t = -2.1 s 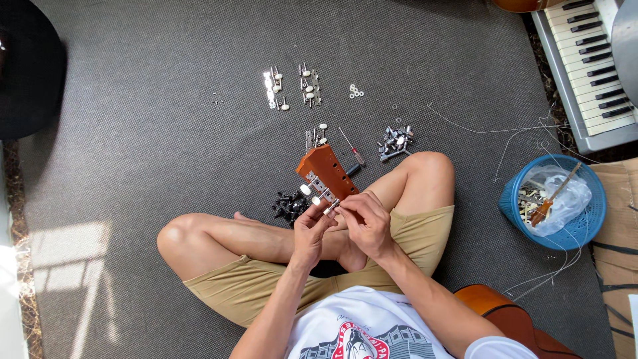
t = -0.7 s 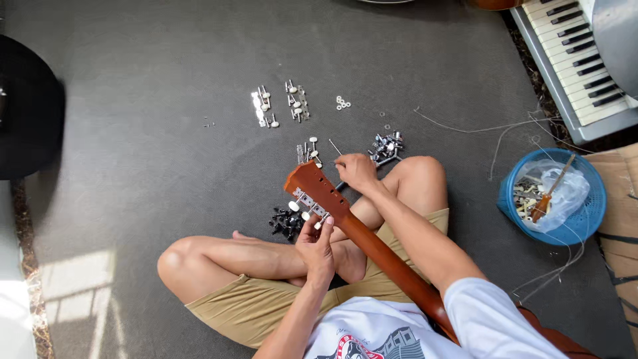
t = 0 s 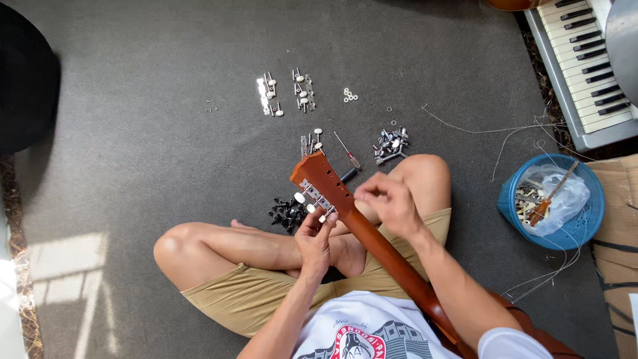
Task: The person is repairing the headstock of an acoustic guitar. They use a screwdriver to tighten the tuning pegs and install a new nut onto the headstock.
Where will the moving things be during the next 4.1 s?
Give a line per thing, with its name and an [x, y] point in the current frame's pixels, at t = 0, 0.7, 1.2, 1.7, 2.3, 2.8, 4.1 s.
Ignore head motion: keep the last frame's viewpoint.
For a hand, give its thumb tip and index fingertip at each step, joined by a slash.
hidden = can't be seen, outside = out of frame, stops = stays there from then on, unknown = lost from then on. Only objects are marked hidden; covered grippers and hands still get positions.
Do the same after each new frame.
brown acoustic guitar: [379, 245] [386, 267] [377, 258] [377, 250] [378, 249] [376, 245] [381, 252]
black-handled screwdriver: [348, 176] [348, 176] [348, 176] [348, 176] [348, 176] [346, 175] [337, 222]
right hand: [359, 195]/[356, 193] [334, 212]/[334, 212] [336, 214]/[335, 212] [335, 212]/[352, 206] [366, 170]/[363, 165] [352, 176]/[352, 169] [362, 217]/[360, 217]

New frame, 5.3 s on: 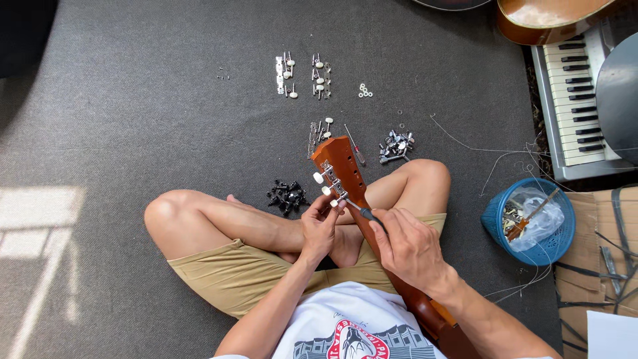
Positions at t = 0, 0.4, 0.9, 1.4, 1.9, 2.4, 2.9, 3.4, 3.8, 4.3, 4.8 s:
brown acoustic guitar: [375, 239] [369, 234] [366, 230] stops
black-handled screwdriver: [367, 214] [363, 213] [356, 212] [352, 211] [355, 213] [361, 216] stops
right hand: [372, 224]/[370, 214] [369, 226]/[368, 213] [368, 228]/[360, 214] [365, 228]/[357, 215] [360, 225]/[362, 214] [366, 227]/[373, 221] [364, 226]/[372, 208] [366, 226]/[379, 225] [362, 229]/[370, 215] [366, 227]/[380, 225] [365, 225]/[374, 221]

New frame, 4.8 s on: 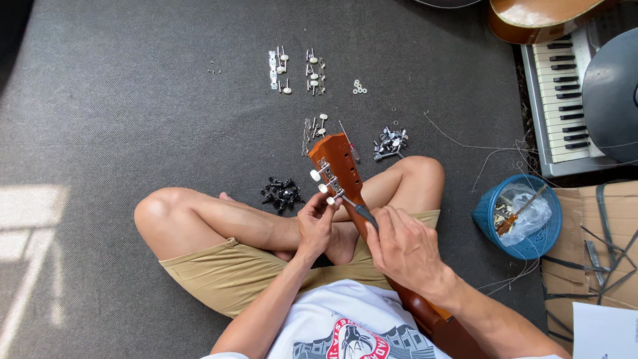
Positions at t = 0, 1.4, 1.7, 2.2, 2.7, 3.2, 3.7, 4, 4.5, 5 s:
brown acoustic guitar: [362, 228] [361, 228] [363, 231] [385, 272] [383, 275] [381, 271] [385, 278] [380, 269] [381, 243] [376, 231]
black-handled screwdriver: [363, 212] [361, 212] [356, 210] [341, 206] [340, 208] [339, 208] [361, 186] [374, 174] [393, 155] [342, 168]
left hand: [342, 198]/[337, 190] [339, 199]/[335, 192] [337, 202]/[333, 191] [338, 199]/[337, 186] [339, 203]/[339, 190] [338, 202]/[338, 191] [339, 203]/[339, 193] [338, 206]/[338, 198] [345, 200]/[336, 190] [318, 206]/[325, 197]
right hand: [366, 224]/[374, 220] [367, 223]/[370, 214] [366, 223]/[361, 213] [362, 226]/[348, 206] [364, 226]/[348, 209] [366, 226]/[349, 209] [352, 224]/[350, 216] [364, 226]/[347, 207] [394, 163]/[395, 153] [349, 173]/[336, 168]

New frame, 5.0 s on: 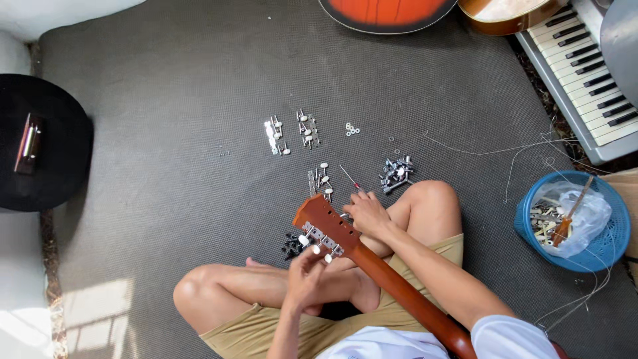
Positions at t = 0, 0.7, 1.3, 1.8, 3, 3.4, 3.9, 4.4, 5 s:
metal tuner mounting plate: [311, 182] [311, 182] [314, 188] [310, 190] [332, 245] [329, 213] [333, 215] [334, 226] [332, 222]
left hand: [324, 261]/[329, 250] [316, 184]/[306, 186] [317, 184]/[314, 188] [310, 181]/[306, 179] [350, 260]/[344, 272] [314, 248]/[299, 244] [333, 215]/[303, 200] [324, 220]/[300, 208] [321, 216]/[290, 199]
right hand: [358, 215]/[346, 212] [370, 202]/[369, 199] [372, 201]/[372, 201] [371, 203]/[373, 205] [340, 253]/[340, 249] [337, 219]/[336, 219] [346, 210]/[346, 209] [323, 166]/[326, 168] [312, 167]/[312, 165]

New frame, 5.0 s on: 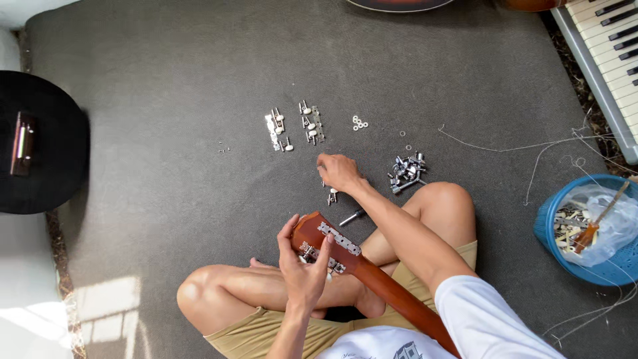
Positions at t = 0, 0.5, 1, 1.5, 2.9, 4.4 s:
metal tuner mounting plate: [340, 238] [339, 245] [345, 250] [343, 257] [342, 251] [341, 248]
left hand: [328, 236]/[295, 216] [330, 238]/[329, 235] [328, 237]/[330, 237] [330, 242]/[330, 241] [333, 242]/[333, 240] [336, 240]/[307, 221]
right hand: [319, 167]/[319, 163] [317, 172]/[319, 173] [342, 232]/[341, 227] [339, 237]/[339, 234] [351, 244]/[335, 241] [339, 243]/[334, 240]

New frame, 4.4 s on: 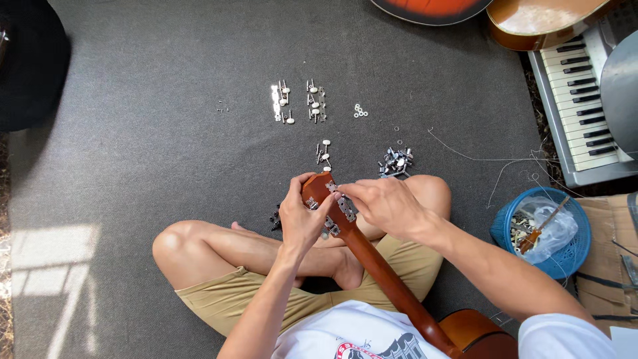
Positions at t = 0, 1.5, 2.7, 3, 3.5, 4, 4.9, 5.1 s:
brown acoustic guitar: [378, 266] [353, 274] [370, 276] [378, 275] [376, 273] [373, 274] stops
metal tuner mounting plate: [343, 203] [332, 212] [336, 209] stops
left hand: [340, 195]/[314, 174] [328, 197]/[307, 176] [328, 198]/[318, 177] [333, 194]/[330, 182] [334, 192]/[327, 185] [333, 192]/[327, 188] stops
right hand: [348, 192]/[341, 191] [350, 193]/[342, 185] [363, 211]/[353, 210] [361, 200]/[363, 197] [359, 203]/[355, 198] [348, 207]/[347, 197] [344, 210]/[344, 205] [346, 205]/[355, 204]

